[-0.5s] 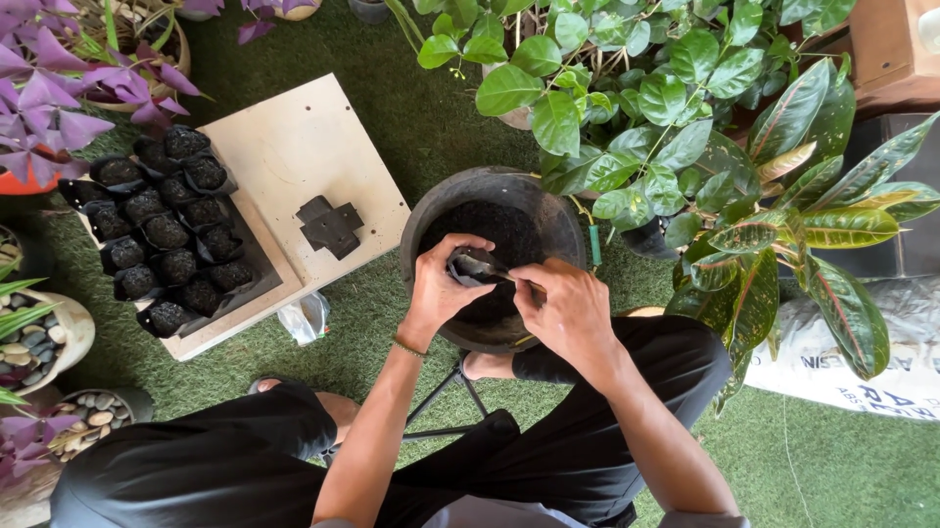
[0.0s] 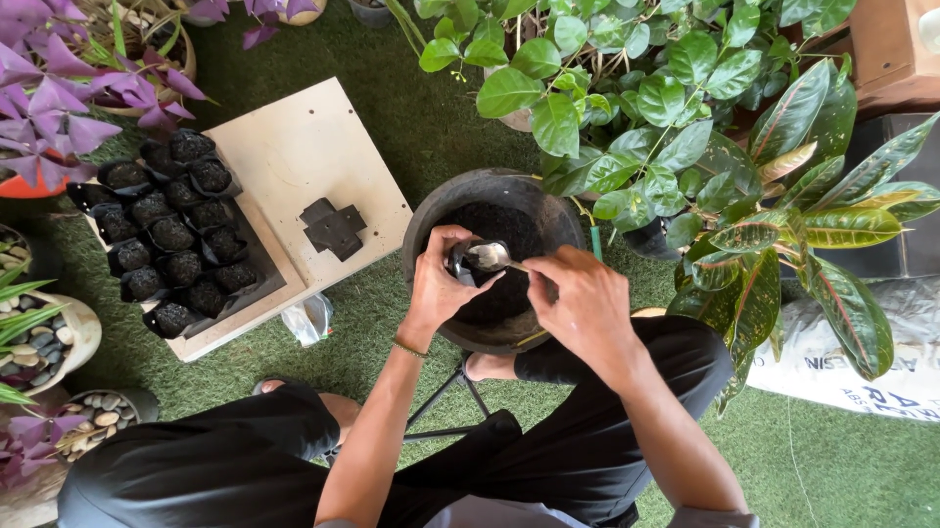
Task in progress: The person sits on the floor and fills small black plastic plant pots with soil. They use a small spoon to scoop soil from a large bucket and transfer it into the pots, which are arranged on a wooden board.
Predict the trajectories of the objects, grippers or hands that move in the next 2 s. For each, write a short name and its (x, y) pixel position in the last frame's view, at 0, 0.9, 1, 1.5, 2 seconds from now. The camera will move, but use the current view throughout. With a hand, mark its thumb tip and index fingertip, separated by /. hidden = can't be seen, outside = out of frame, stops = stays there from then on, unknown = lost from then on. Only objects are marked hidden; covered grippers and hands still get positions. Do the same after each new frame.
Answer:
small metal spoon: (507, 263) (496, 277) (500, 280) (514, 261) (534, 265)
left hand: (496, 277)/(468, 234) (497, 283)/(485, 246) (497, 284)/(487, 249) (506, 284)/(486, 229) (508, 284)/(495, 241)
right hand: (535, 277)/(527, 278) (525, 284)/(519, 288) (526, 285)/(520, 289) (548, 282)/(536, 277) (566, 283)/(558, 280)

